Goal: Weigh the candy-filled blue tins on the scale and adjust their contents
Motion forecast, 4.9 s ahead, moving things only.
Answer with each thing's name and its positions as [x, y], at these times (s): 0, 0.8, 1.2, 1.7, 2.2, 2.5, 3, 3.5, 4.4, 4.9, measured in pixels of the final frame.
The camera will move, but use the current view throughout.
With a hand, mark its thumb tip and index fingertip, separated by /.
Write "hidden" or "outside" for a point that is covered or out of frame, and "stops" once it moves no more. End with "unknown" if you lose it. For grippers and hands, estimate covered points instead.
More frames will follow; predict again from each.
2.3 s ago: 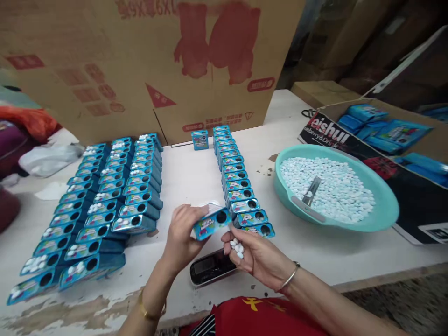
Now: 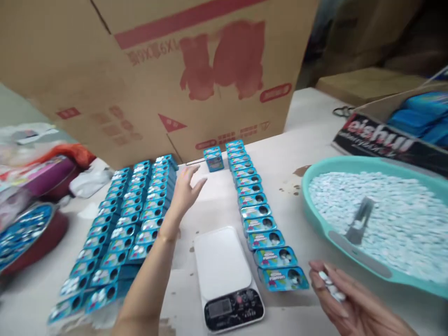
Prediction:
blue candy tin: [141, 252] [193, 260] [227, 261] [220, 262] [220, 262] [220, 260] [223, 254] stops
handful of white candies: [332, 287] outside outside outside [273, 294] [240, 252] hidden hidden hidden hidden
left hand: [203, 180]/[199, 168] [193, 271]/[188, 269] [234, 271]/[229, 264] [168, 268]/[167, 258] [203, 280]/[206, 268] [209, 273]/[210, 265] [218, 268]/[220, 268] [191, 261]/[194, 258] [229, 293]/[229, 291] [231, 277]/[231, 266]
right hand: [321, 277]/[320, 265] outside/[321, 326] outside [316, 334]/[305, 314] [263, 287]/[258, 286] [230, 257]/[229, 264] [226, 260]/[217, 244] [226, 253]/[219, 252] outside/[261, 333] outside

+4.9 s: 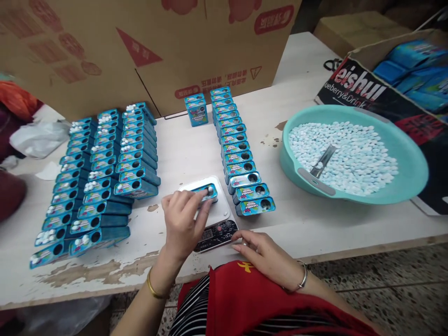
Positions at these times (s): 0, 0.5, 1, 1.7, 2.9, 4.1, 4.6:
left hand: [209, 204]/[208, 196] [229, 216]/[231, 216] [130, 215]/[127, 204] [138, 223]/[139, 218] [166, 206]/[166, 201] [177, 135]/[174, 125] [139, 195]/[135, 198]
right hand: [234, 244]/[231, 245] [237, 243]/[233, 245] [234, 247]/[234, 252] [196, 199]/[200, 196] [350, 168]/[362, 159] unknown

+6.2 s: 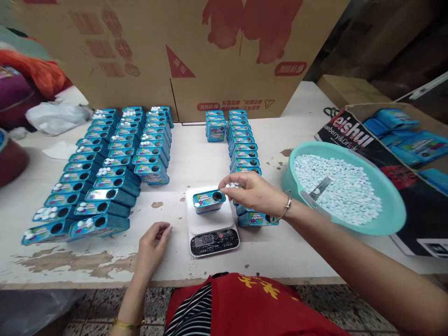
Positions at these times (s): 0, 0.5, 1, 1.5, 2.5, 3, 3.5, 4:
blue candy tin: [209, 200] [209, 200] [209, 200] [209, 200] [209, 200] [211, 195] [219, 131] [217, 134]
few white candies: [232, 186] [221, 189] hidden hidden hidden [289, 208] [328, 214] hidden
left hand: [171, 228]/[170, 227] [171, 226]/[170, 227] [166, 230]/[167, 229] [254, 271]/[263, 279] [197, 216]/[199, 201] [218, 202]/[217, 184] [220, 134]/[221, 125] [162, 174]/[156, 167]
right hand: [222, 191]/[220, 194] [218, 200]/[210, 194] [245, 195]/[242, 195] [250, 240]/[242, 242] [237, 176]/[228, 181] [292, 203]/[286, 191] [323, 209]/[319, 198] [313, 206]/[309, 196]

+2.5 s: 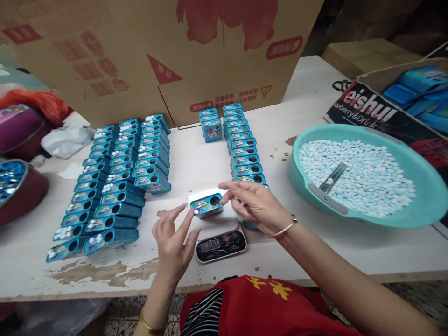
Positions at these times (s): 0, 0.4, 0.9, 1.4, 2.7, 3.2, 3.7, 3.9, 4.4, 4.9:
blue candy tin: [206, 204] [209, 202] [213, 131] stops
blue candy tin: [150, 182] [150, 182] [150, 182] [146, 182] [208, 207] stops
few white candies: hidden [290, 210] [340, 210] hidden [275, 264] hidden hidden hidden hidden hidden
left hand: [195, 226]/[195, 210] [215, 208]/[213, 190] [215, 134]/[214, 125] [160, 185]/[153, 179] [171, 232]/[169, 229] [170, 234]/[169, 231] [172, 233]/[172, 231] [171, 233]/[171, 231] [180, 227]/[179, 225] [183, 229]/[184, 222]
right hand: [227, 184]/[219, 188] [292, 205]/[286, 190] [334, 204]/[329, 192] [320, 204]/[315, 192] [265, 252]/[263, 261] [217, 203]/[214, 207] [213, 203]/[204, 204] [223, 180]/[221, 183] [280, 188]/[284, 185] [247, 178]/[244, 174]

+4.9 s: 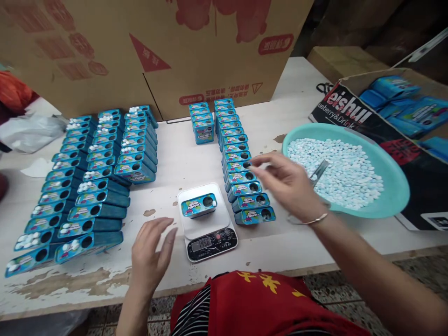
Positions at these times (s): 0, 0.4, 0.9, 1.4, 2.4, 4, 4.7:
left hand: [174, 230]/[175, 223] [210, 222]/[213, 203] [166, 228]/[168, 220] [168, 236]/[171, 230] [169, 227]/[171, 223] [176, 222]/[173, 216] [167, 233]/[170, 229]
right hand: [242, 175]/[239, 171] [325, 183]/[334, 170] [338, 181]/[338, 183] [209, 191]/[211, 192] [324, 193]/[328, 182] [316, 165]/[320, 163] [209, 202]/[204, 208]

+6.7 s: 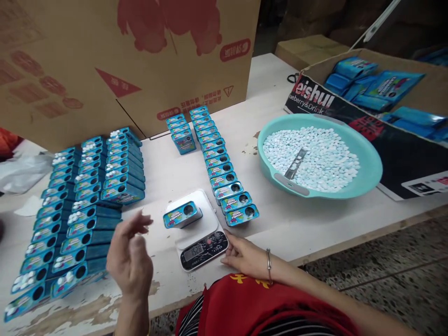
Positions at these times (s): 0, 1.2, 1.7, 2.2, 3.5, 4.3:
left hand: [142, 232]/[146, 212] [162, 214]/[165, 210] unknown
right hand: [221, 260]/[216, 241] [298, 180]/[291, 164] [298, 153]/[294, 156] [172, 202]/[174, 204] [167, 210]/[170, 214] [191, 209]/[191, 222]

